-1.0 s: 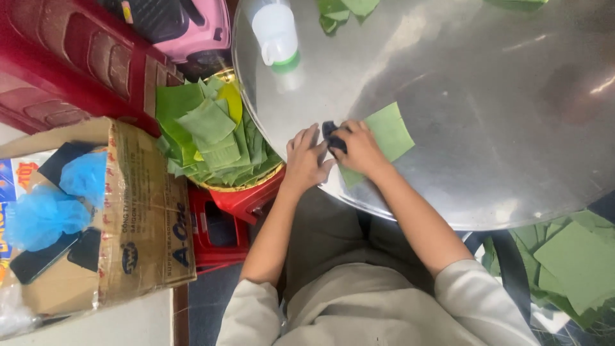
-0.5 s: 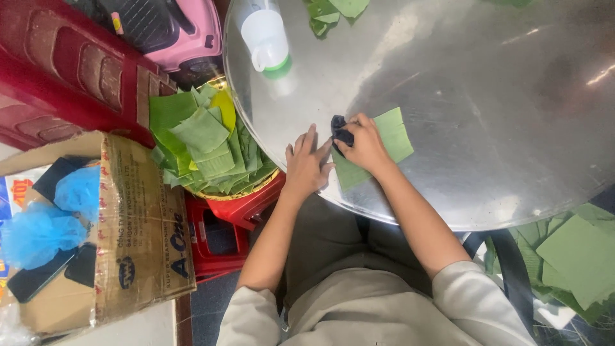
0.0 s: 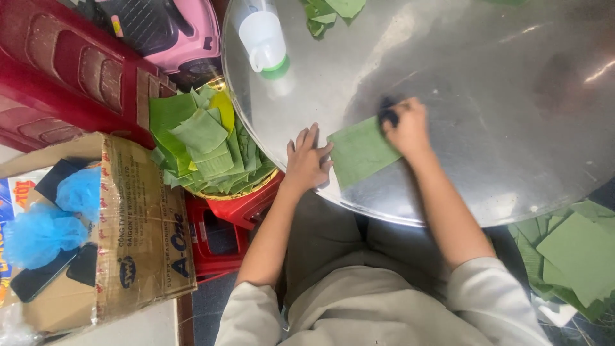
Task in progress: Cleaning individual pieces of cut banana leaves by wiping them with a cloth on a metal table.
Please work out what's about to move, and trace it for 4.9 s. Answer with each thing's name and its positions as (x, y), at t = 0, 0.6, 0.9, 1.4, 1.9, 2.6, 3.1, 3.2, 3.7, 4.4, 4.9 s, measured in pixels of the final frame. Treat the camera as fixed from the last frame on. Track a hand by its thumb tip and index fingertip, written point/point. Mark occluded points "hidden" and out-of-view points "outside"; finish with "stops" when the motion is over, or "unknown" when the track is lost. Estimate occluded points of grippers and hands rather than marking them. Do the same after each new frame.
dark wiping cloth: (388, 113) (337, 152) (339, 187) (341, 144) (337, 138) (341, 170) (339, 156) (342, 154) (335, 151) (379, 118) (347, 133)
left hand: (331, 165)/(333, 146) (321, 156)/(329, 150) (336, 167)/(332, 141) (340, 181)/(330, 140) (341, 182)/(329, 140) (336, 187)/(326, 144) (339, 186)/(329, 142) (338, 190)/(330, 143) (340, 189)/(329, 143) stops
right hand: (386, 122)/(388, 111) (343, 171)/(341, 157) (346, 197)/(339, 187) (341, 159)/(340, 145) (334, 157)/(335, 142) (346, 191)/(343, 177) (339, 176)/(338, 159) (345, 176)/(343, 159) (335, 167)/(336, 154) (372, 134)/(378, 123) (342, 150)/(346, 135)

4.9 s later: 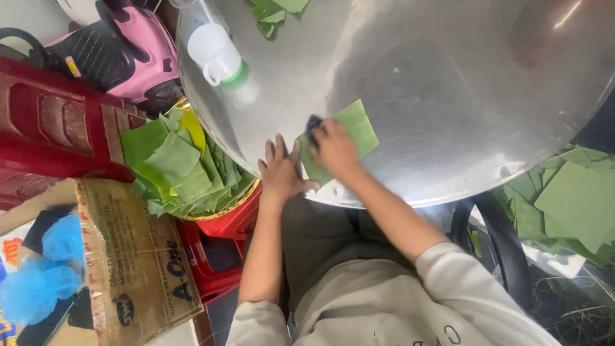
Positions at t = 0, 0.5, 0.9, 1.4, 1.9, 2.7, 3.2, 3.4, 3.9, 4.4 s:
dark wiping cloth: (314, 131) (312, 161) (352, 130) (390, 114) (454, 131) (450, 135) (452, 136) (451, 136) (455, 137) (457, 135)
rectangular banana leaf piece: (338, 143) (338, 139) (333, 143) (337, 143) (340, 137) (188, 145) (176, 169) stops
left hand: (319, 189)/(298, 144) (316, 190)/(297, 143) (313, 188)/(296, 142) (317, 191)/(297, 144) (302, 132)/(303, 135) (163, 179)/(159, 178) (176, 181)/(174, 185) (174, 182)/(165, 184) (160, 212)/(172, 216) (192, 221)/(186, 220)
right hand: (312, 148)/(314, 133) (319, 179)/(315, 164) (352, 150)/(350, 136) (390, 131)/(391, 119) (449, 142)/(457, 128) (446, 148)/(452, 133) (447, 147)/(454, 133) (447, 148)/(454, 134) (450, 148)/(456, 134) (451, 145)/(457, 132)

